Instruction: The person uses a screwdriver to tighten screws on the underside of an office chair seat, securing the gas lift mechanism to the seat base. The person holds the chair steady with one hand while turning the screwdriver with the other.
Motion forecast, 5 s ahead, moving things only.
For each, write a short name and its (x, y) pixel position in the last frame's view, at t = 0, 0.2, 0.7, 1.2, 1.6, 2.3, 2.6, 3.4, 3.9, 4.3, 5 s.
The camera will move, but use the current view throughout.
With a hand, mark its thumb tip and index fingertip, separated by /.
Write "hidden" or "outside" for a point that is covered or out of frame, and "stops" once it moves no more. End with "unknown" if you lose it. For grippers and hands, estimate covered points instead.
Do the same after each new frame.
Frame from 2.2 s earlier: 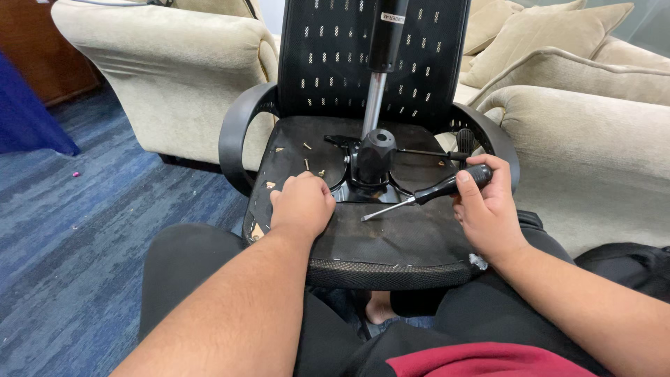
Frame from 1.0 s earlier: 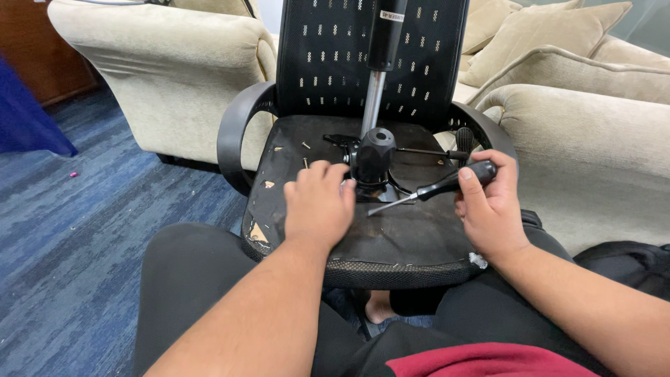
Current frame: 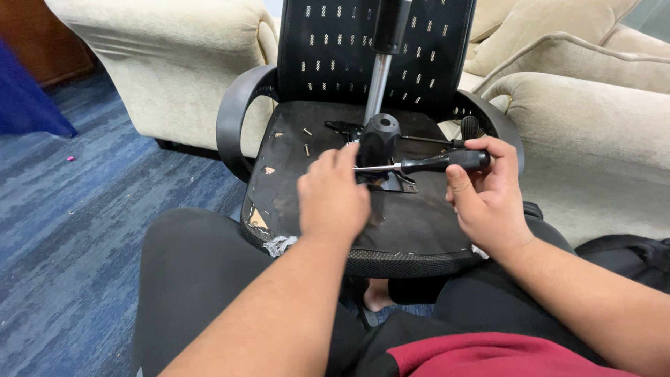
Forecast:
black-handled screwdriver: (421, 164) (425, 161) (404, 160) (389, 152) (377, 151) (375, 148) (356, 129) (342, 116) (340, 115) (336, 114) (332, 113)
left hand: (363, 184)/(351, 138) (339, 198)/(322, 182) (320, 193)/(328, 190) (313, 191)/(325, 195) (312, 190)/(324, 192) (314, 187)/(325, 186) (336, 181)/(335, 176) (334, 173)/(336, 175) stops
right hand: (449, 174)/(469, 146) (454, 167)/(476, 141) (436, 155)/(452, 133) (425, 145)/(422, 115) (410, 148)/(401, 122) (408, 142)/(399, 119) (364, 107)/(363, 99) (338, 91)/(339, 85) (341, 88)/(334, 78) (327, 90)/(335, 84) (330, 83)/(324, 82)

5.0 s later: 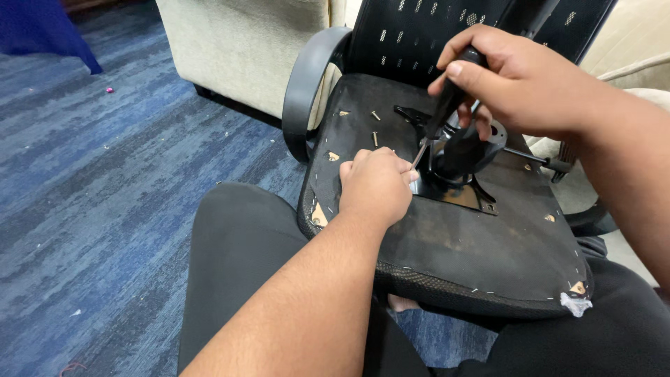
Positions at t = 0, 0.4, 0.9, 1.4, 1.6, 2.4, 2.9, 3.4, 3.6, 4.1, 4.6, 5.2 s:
black-handled screwdriver: (444, 108) (439, 107) (446, 110) (448, 111) (451, 111) (468, 118) (471, 115) (463, 116) (459, 113) (447, 111) stops
left hand: (413, 174)/(412, 174) (414, 174)/(411, 173) (415, 174)/(413, 175) (412, 158)/(419, 157) (409, 158)/(414, 153) (403, 157)/(405, 159) (410, 169)/(413, 170) (415, 171)/(414, 170) (416, 171)/(414, 170) (418, 163)/(417, 164) stops
right hand: (456, 70)/(443, 67) (434, 67)/(438, 69) (449, 66)/(447, 74) (452, 68)/(456, 70) (457, 74)/(464, 75) (485, 74)/(494, 77) (483, 72)/(496, 71) (477, 76)/(476, 73) (476, 75)/(466, 68) (464, 87)/(453, 71) (453, 88)/(454, 73) (445, 78)/(463, 74)

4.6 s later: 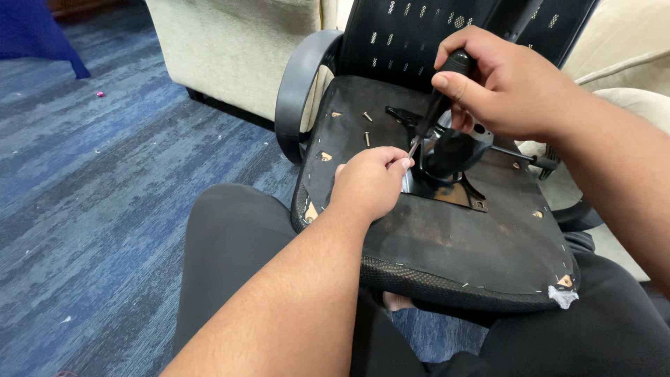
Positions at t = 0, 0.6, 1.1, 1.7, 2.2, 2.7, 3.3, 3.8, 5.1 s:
black-handled screwdriver: (433, 108) (435, 107) (447, 117) (567, 119) (572, 160) (528, 187) (527, 187) (540, 189) (526, 199)
left hand: (408, 161)/(408, 163) (407, 161)/(410, 165) (409, 165)/(411, 168) (411, 189)/(409, 179) (382, 166)/(374, 149) (368, 149)/(366, 145) (365, 154)/(365, 148) (364, 154)/(371, 137) (373, 146)/(372, 135)
right hand: (440, 84)/(440, 69) (432, 75)/(449, 70) (443, 90)/(460, 85) (651, 93)/(627, 109) (658, 144)/(633, 149) (584, 183)/(573, 182) (589, 186)/(580, 183) (592, 180)/(603, 183) (581, 191)/(586, 193)

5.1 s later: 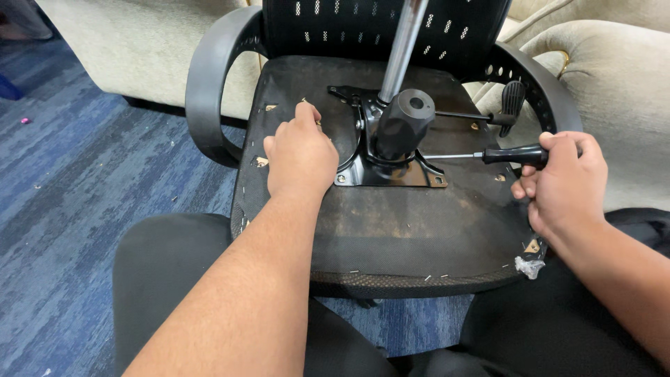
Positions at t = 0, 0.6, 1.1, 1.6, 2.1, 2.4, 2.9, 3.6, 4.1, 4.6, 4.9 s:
black-handled screwdriver: (494, 156) (503, 141) (498, 146) stops
brass screw: hidden hidden (328, 124) (390, 113) hidden hidden hidden hidden hidden hidden hidden
left hand: (319, 132)/(316, 119) (324, 132)/(325, 129) (328, 130)/(328, 124) (394, 116)/(391, 109) (456, 178)/(448, 178) (445, 180)/(440, 182) (439, 181)/(445, 181) (455, 180)/(476, 153) (491, 161)/(481, 170) (448, 176)/(473, 156) (445, 178)/(463, 160)
right hand: (549, 139)/(554, 139) (557, 131)/(568, 131) (548, 131)/(557, 131) (550, 131)/(553, 134) stops

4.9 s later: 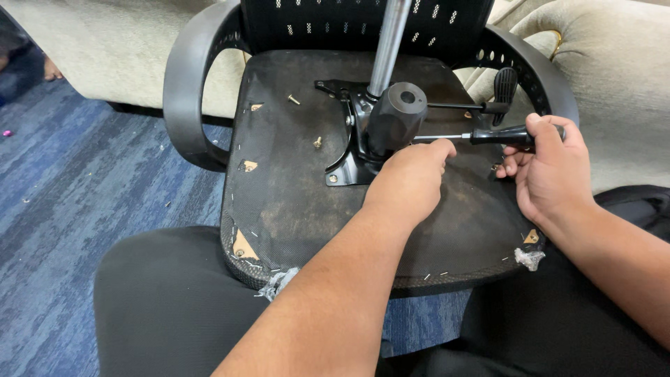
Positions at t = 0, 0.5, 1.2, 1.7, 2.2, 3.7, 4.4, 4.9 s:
left hand: (432, 172)/(450, 152) (442, 156)/(452, 153) (423, 174)/(419, 175) (439, 182)/(418, 175) (428, 186)/(419, 158) (436, 182)/(413, 168) (425, 178)/(419, 175) (435, 175)/(457, 151)

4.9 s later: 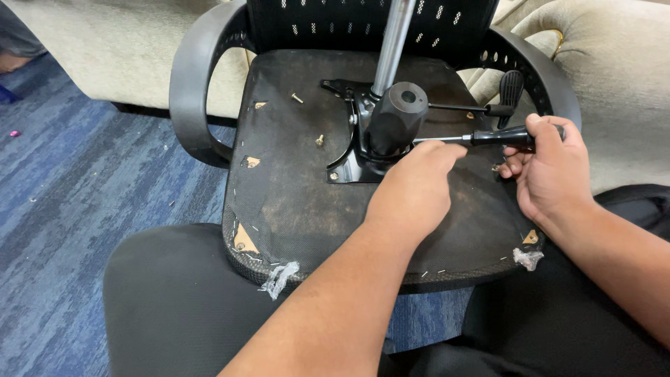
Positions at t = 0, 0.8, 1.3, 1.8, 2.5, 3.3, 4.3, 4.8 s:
black-handled screwdriver: (484, 137) (483, 139) (484, 138) (484, 138) (485, 138) (547, 120) (553, 124) (554, 113)
left hand: (438, 173)/(461, 149) (432, 168)/(449, 142) (438, 167)/(456, 158) (449, 179)/(460, 174) (434, 169)/(459, 151) (440, 166)/(439, 158) (441, 169)/(443, 150) (442, 170)/(446, 145)
right hand: (534, 118)/(536, 122) (536, 118)/(537, 122) (536, 119)/(537, 123) (536, 119)/(537, 122) (536, 117)/(537, 121) (598, 112)/(626, 87) (623, 114)/(633, 87) (618, 99)/(635, 58)

